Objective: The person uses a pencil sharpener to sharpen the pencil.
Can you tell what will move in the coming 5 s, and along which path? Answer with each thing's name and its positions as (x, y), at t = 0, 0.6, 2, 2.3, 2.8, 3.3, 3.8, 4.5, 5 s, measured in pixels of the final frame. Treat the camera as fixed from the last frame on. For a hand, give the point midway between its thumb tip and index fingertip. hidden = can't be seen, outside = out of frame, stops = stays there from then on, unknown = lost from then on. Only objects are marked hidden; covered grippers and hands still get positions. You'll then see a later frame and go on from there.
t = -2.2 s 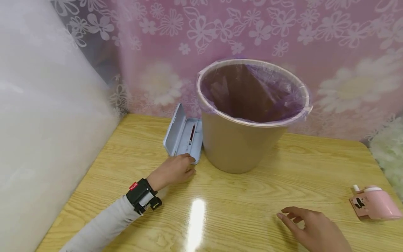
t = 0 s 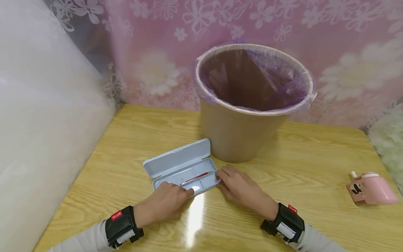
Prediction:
light blue pencil case: (183, 172) (209, 180) (213, 173) stops
red pencil: (196, 178) (196, 178) (196, 178) (196, 178) (196, 178) (196, 178) (196, 178) (221, 185) (215, 180)
pink hand-crank pencil sharpener: (372, 190) (372, 190) (372, 190) (371, 186) (354, 185) (290, 183) (264, 186) stops
left hand: (184, 201) (199, 203) (209, 194) (207, 194) (206, 195) (209, 192) (211, 181) (208, 180) (205, 180)
right hand: (220, 183) (236, 210) (386, 169) (377, 182) (360, 188) (293, 187) (268, 189) stops

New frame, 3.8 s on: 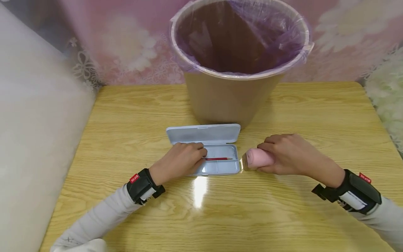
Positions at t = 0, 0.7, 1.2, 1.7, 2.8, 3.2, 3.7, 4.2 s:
red pencil: (214, 159) (215, 162) (209, 158) (222, 156) (238, 156) (241, 157) (240, 157) (230, 157)
pink hand-crank pencil sharpener: (258, 159) (258, 159) (258, 160) (259, 160) (259, 160) (256, 160) (257, 160) (265, 162)
left hand: (204, 159) (201, 159) (198, 160) (207, 158) (236, 161) (241, 162) (241, 162) (271, 161)
right hand: (262, 161) (261, 163) (261, 163) (260, 162) (256, 162) (253, 164) (252, 162) (274, 170)

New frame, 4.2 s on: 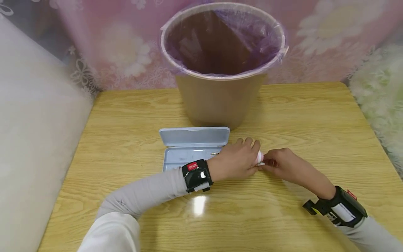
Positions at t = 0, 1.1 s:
left hand: (259, 158) (254, 150)
right hand: (263, 167) (273, 169)

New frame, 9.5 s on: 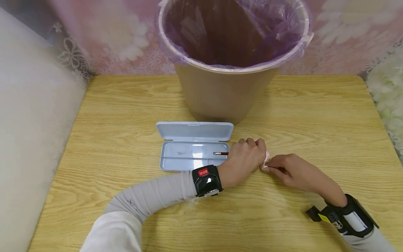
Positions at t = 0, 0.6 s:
right hand: (268, 171) (278, 167)

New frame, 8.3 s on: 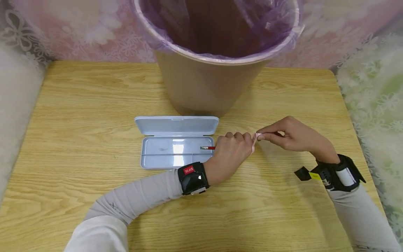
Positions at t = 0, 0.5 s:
right hand: (260, 138) (252, 146)

